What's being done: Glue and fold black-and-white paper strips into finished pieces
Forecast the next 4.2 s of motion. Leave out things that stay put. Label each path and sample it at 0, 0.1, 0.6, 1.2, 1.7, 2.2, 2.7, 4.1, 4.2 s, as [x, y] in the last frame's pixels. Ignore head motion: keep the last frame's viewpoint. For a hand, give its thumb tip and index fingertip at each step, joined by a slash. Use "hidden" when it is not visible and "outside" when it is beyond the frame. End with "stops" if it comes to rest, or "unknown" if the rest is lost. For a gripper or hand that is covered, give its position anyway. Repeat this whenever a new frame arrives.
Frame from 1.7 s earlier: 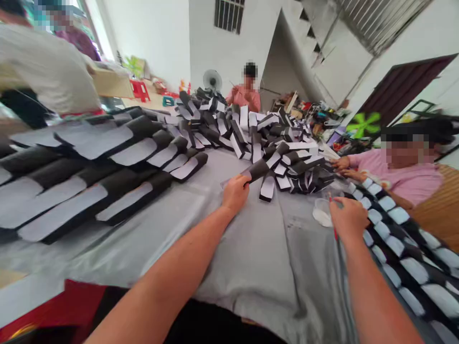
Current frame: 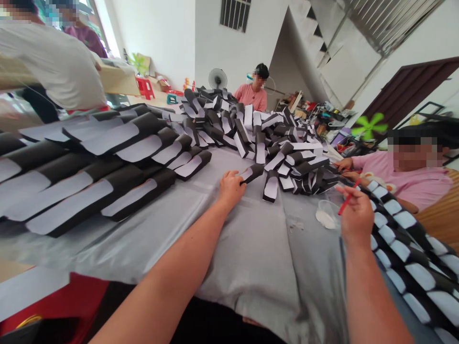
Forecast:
red glue brush: [355, 203] [356, 201] [357, 226] [296, 205] [290, 207] stops
black-and-white folded paper slipper: [248, 175] [247, 171] [247, 167] [252, 166] [258, 173] stops
left hand: [242, 184]/[244, 184] [240, 182]/[243, 182] [243, 178]/[245, 180] [248, 179]/[250, 181] [257, 185]/[259, 183] stops

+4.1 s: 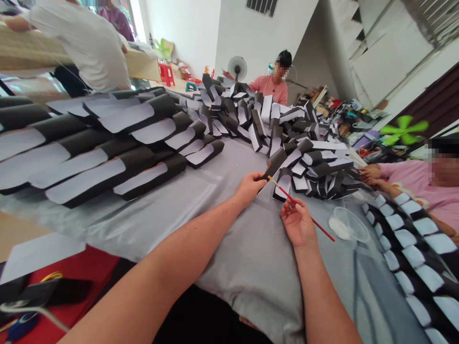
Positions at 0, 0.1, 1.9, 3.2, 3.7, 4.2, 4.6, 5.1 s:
red glue brush: [301, 208] [301, 208] [356, 232] stops
black-and-white folded paper slipper: [271, 168] [271, 168] [264, 163] [266, 165] [266, 175] [267, 183] stops
left hand: [268, 183]/[272, 180] [269, 183]/[272, 180] [260, 179]/[266, 178] [257, 179]/[262, 177] [264, 189]/[268, 180] [257, 186]/[265, 181] [260, 189]/[266, 184] [265, 202]/[274, 195]
right hand: [293, 203]/[296, 200] [293, 204]/[297, 201] [364, 227]/[353, 215] [273, 198]/[273, 196] [274, 202]/[272, 197] [275, 201]/[270, 198] [274, 202]/[268, 198] [275, 205]/[268, 201]

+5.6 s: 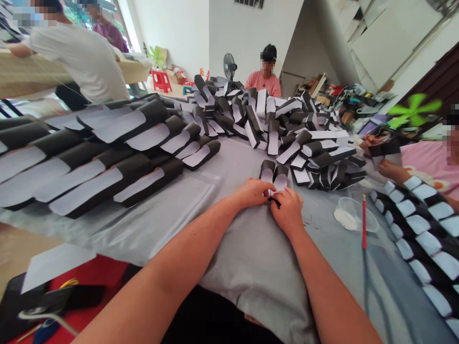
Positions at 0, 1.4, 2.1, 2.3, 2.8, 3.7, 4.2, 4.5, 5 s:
black-and-white folded paper slipper: [267, 176] [266, 176] [264, 175] [264, 175] [265, 176] [274, 183] [276, 184] [277, 186] [280, 188]
black-and-white folded paper slipper: [280, 181] [280, 180] [278, 180] [278, 183] [278, 184] [286, 201] [285, 203] [286, 204] [285, 207]
left hand: [266, 200]/[276, 194] [266, 200]/[272, 198] [267, 200]/[270, 200] [267, 200]/[270, 200] [268, 203]/[269, 202] [272, 211]/[273, 212] [271, 213]/[272, 213] [270, 213]/[272, 213] [277, 203]/[272, 197]
right hand: [274, 201]/[268, 199] [274, 202]/[269, 201] [275, 201]/[269, 201] [283, 196]/[275, 194] [284, 195]/[278, 192] [288, 197]/[276, 190] [284, 194]/[277, 195] stops

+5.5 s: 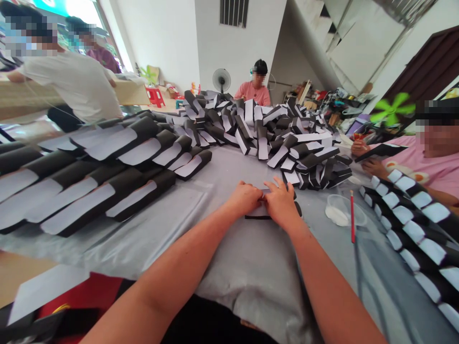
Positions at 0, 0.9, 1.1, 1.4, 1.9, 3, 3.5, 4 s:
black-and-white folded paper slipper: [264, 195] [263, 194] [263, 195] [265, 198] [269, 198] [259, 168] [261, 170] [262, 171]
black-and-white folded paper slipper: [267, 212] [263, 215] [263, 216] [267, 215] [271, 215] [266, 184] [268, 187] [269, 189]
left hand: [260, 202]/[257, 203] [264, 205]/[260, 206] [262, 207]/[260, 207] [260, 208]/[260, 208] [259, 208]/[258, 209] [251, 181]/[250, 185] stops
right hand: [267, 199]/[261, 202] [265, 201]/[260, 206] [265, 202]/[260, 207] [268, 201]/[264, 200] [292, 195]/[290, 196] [285, 172]/[284, 170] stops

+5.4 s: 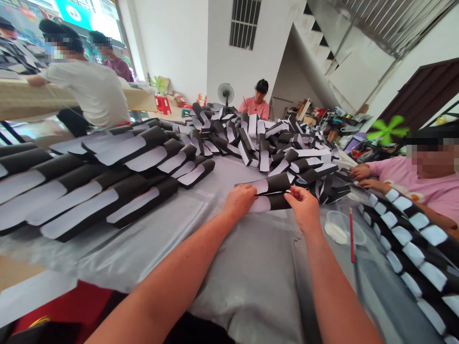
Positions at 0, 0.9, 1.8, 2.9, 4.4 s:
black-and-white folded paper slipper: [265, 185] [265, 187] [264, 187] [264, 190] [249, 194]
black-and-white folded paper slipper: [269, 203] [269, 204] [269, 205] [268, 207] [258, 208]
left hand: [255, 196]/[253, 199] [255, 197]/[254, 200] [256, 199]/[254, 201] [255, 201]/[254, 203] [246, 206]/[249, 207]
right hand: [285, 192]/[285, 187] [284, 193]/[285, 186] [285, 195]/[286, 188] [285, 197]/[286, 187] [276, 205]/[273, 201]

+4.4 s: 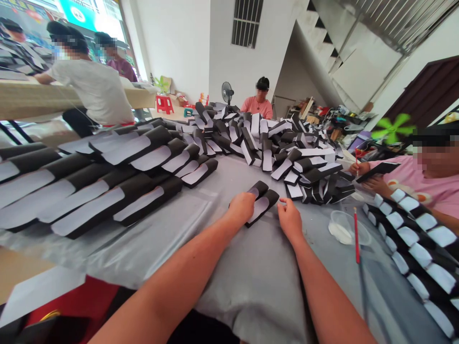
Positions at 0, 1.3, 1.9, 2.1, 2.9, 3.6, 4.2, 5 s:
black-and-white folded paper slipper: [252, 193] [245, 185] [205, 154] [198, 155] [199, 156] [204, 151] [118, 108] [115, 117]
black-and-white folded paper slipper: [262, 207] [252, 196] [212, 165] [205, 167] [205, 169] [211, 156] [125, 118] [121, 127]
left hand: [249, 205]/[253, 206] [238, 194]/[242, 196] [200, 165]/[203, 164] [192, 164]/[194, 164] [193, 164]/[193, 163] [200, 158]/[200, 157] [112, 112]/[110, 113] [139, 127]/[118, 122]
right hand: [279, 204]/[277, 200] [276, 208]/[274, 203] [276, 208]/[273, 204] [275, 208]/[272, 205] stops

